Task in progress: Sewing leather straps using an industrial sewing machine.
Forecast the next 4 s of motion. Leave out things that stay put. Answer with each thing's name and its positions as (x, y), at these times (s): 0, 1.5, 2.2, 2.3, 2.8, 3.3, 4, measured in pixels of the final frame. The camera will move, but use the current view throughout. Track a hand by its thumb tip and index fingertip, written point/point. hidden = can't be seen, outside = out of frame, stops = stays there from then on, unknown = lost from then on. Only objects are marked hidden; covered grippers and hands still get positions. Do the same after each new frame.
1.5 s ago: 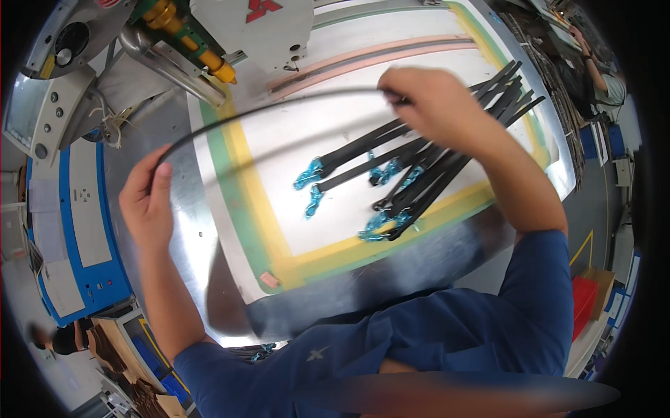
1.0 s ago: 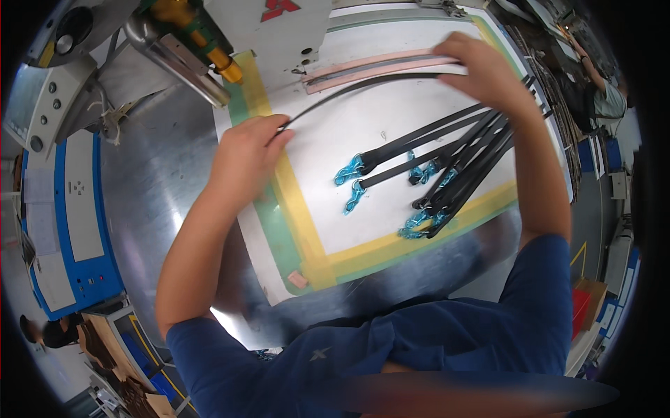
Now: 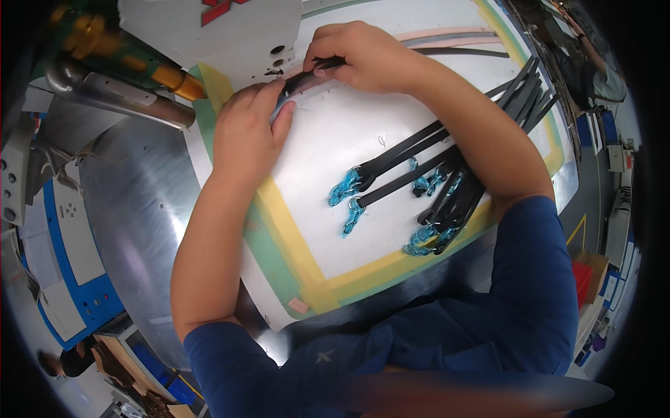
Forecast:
black leather strap with blue clasp: (403, 53) (410, 43) (377, 49) (387, 45) (401, 44) (382, 48) (401, 43)
left hand: (287, 105)/(275, 82) (265, 111)/(286, 83) (259, 108)/(276, 81) (259, 108)/(277, 81) (261, 108)/(276, 78) (278, 124)/(285, 101) (304, 122)/(280, 83)
right hand: (328, 70)/(315, 65) (322, 73)/(304, 74) (426, 36)/(435, 13) (450, 32)/(458, 11) (500, 35)/(502, 28) (386, 48)/(381, 40) (338, 86)/(330, 77)

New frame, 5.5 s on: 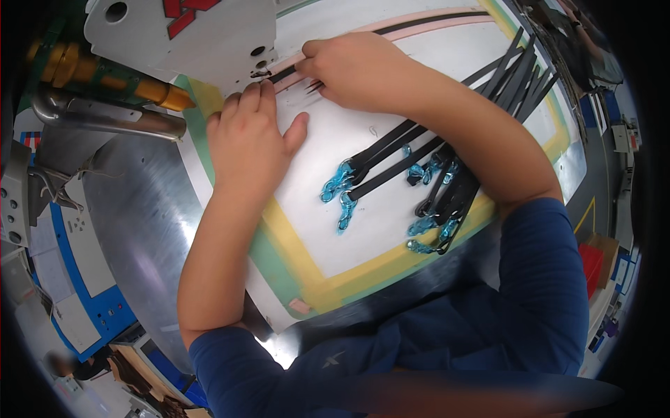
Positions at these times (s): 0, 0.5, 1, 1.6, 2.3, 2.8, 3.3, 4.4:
black leather strap with blue clasp: (381, 31) (385, 31) (396, 27) (398, 29) (387, 33) stops
white template board with taped edges: (382, 141) (382, 141) (382, 141) (404, 119) (409, 113) (411, 116) (416, 113) (438, 106)
left hand: (298, 118)/(267, 83) (299, 116)/(269, 84) (296, 113)/(274, 81) (299, 111)/(277, 82) (323, 99)/(295, 70) (342, 89)/(309, 64) (375, 76)/(341, 51) (425, 58)/(394, 31)
right hand: (326, 78)/(317, 72) (326, 79)/(318, 76) (330, 77)/(317, 71) (358, 66)/(351, 65) (413, 47)/(403, 46) (442, 40)/(431, 36) (464, 36)/(452, 32) (470, 35)/(460, 32)

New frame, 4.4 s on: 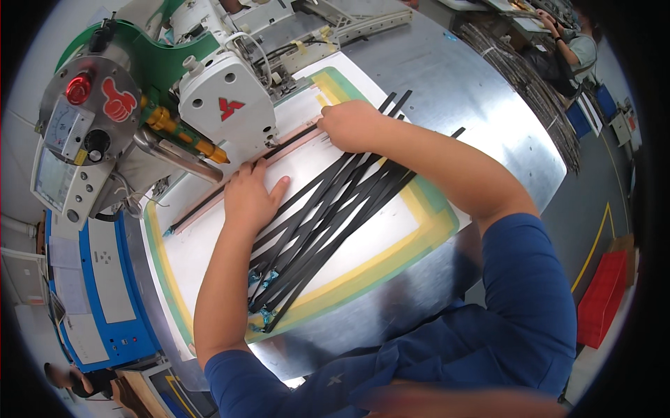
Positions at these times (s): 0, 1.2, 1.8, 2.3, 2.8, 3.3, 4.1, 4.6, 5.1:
black leather strap with blue clasp: (243, 175) (225, 186) (227, 186) (248, 170) (241, 172) (245, 169) (307, 128) (358, 97) (361, 96)
bunch of black straps with blue clasps: (333, 209) (333, 209) (333, 209) (333, 209) (333, 209) (333, 209) (387, 173) (429, 153) (429, 153)
white template board with taped edges: (293, 219) (289, 220) (290, 219) (301, 215) (297, 218) (297, 218) (339, 193) (374, 168) (377, 166)
left hand: (282, 180)/(261, 160) (319, 167)/(289, 138) (270, 197)/(245, 173) (197, 227)/(184, 217) (195, 224)/(183, 215) (196, 224)/(182, 216) (266, 190)/(245, 175) (313, 171)/(292, 141) (292, 162)/(275, 143)
right hand: (338, 132)/(333, 131) (340, 142)/(329, 138) (333, 139)/(322, 135) (339, 125)/(330, 118) (332, 128)/(321, 121) (333, 114)/(323, 105) (398, 181)/(365, 147) (333, 122)/(320, 123) (334, 126)/(323, 122)

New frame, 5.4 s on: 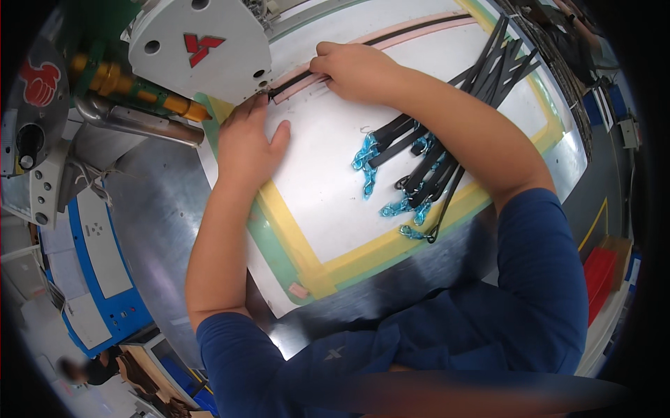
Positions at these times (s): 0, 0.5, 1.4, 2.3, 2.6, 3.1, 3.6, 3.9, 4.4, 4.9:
black leather strap with blue clasp: (372, 42) (371, 43) (371, 43) (375, 40) (376, 41) (376, 38) (359, 49) (363, 45) (356, 48) (362, 45)
white template board with taped edges: (385, 138) (385, 138) (385, 138) (385, 138) (385, 138) (396, 124) (389, 120) (391, 118) (395, 113) (405, 104)
left hand: (281, 121)/(262, 93) (289, 121)/(266, 98) (294, 115)/(270, 96) (293, 115)/(265, 97) (294, 117)/(269, 96) (288, 125)/(270, 95) (321, 108)/(290, 82) (345, 98)/(309, 71) (359, 92)/(324, 65) (375, 83)/(345, 54)
right hand: (332, 78)/(321, 72) (332, 83)/(307, 78) (331, 84)/(309, 77) (320, 91)/(303, 81) (317, 93)/(314, 88) (352, 72)/(343, 66) (376, 62)/(357, 53) (389, 57)/(376, 52) (403, 51)/(392, 49) (423, 44)/(412, 42)

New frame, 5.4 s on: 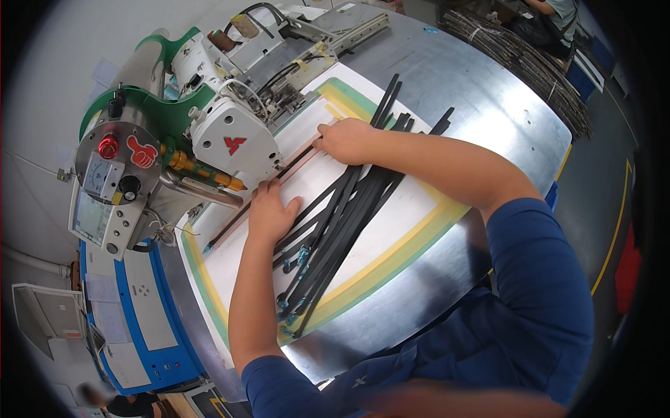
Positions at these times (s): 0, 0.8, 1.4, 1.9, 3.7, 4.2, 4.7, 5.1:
black leather strap with blue clasp: (267, 186) (249, 204) (237, 220) (231, 223) (259, 284) (298, 186) (541, 155) hidden
black leather strap with blue clasp: hidden hidden hidden hidden hidden (290, 226) (296, 224) (298, 207)
white template board with taped edges: (309, 219) (297, 235) (291, 249) stops
left hand: (297, 200)/(276, 181) (296, 202)/(277, 182) (305, 198)/(281, 175) (294, 210)/(272, 188) (222, 357)/(229, 367) (209, 304)/(198, 298) (223, 300)/(218, 297) (212, 294)/(209, 290)
right hand: (332, 149)/(329, 148) (326, 157)/(324, 156) (325, 164)/(318, 164) (324, 166)/(309, 161) (292, 198)/(284, 194) (371, 83)/(369, 78) unknown

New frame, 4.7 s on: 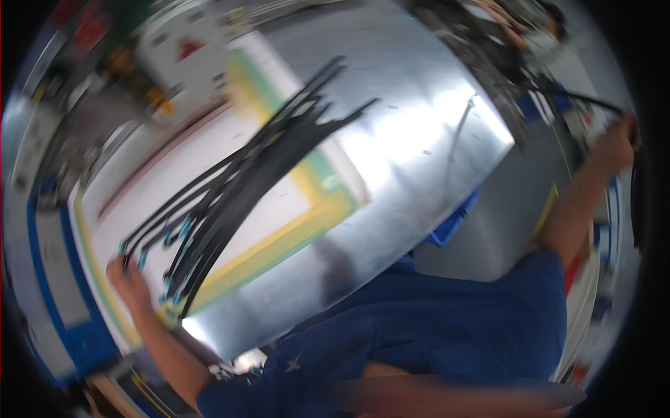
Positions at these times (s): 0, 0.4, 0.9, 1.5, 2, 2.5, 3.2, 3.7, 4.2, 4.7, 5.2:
black leather strap with blue clasp: (483, 137) (570, 166) hidden hidden hidden hidden hidden hidden hidden hidden hidden
black leather strap with blue clasp: (215, 169) (218, 152) (194, 183) (156, 196) (215, 137) (218, 114) (213, 120) (210, 122) (207, 118) (220, 114) (220, 109)
left hand: (129, 260)/(124, 256) (118, 252)/(114, 248) (105, 272)/(104, 267) (95, 256)/(91, 246) (129, 218)/(123, 211) (138, 193)/(125, 176) (131, 190)/(127, 177) (130, 187)/(132, 177) (129, 186)/(133, 176) (134, 191)/(136, 173) (133, 191)/(133, 175)

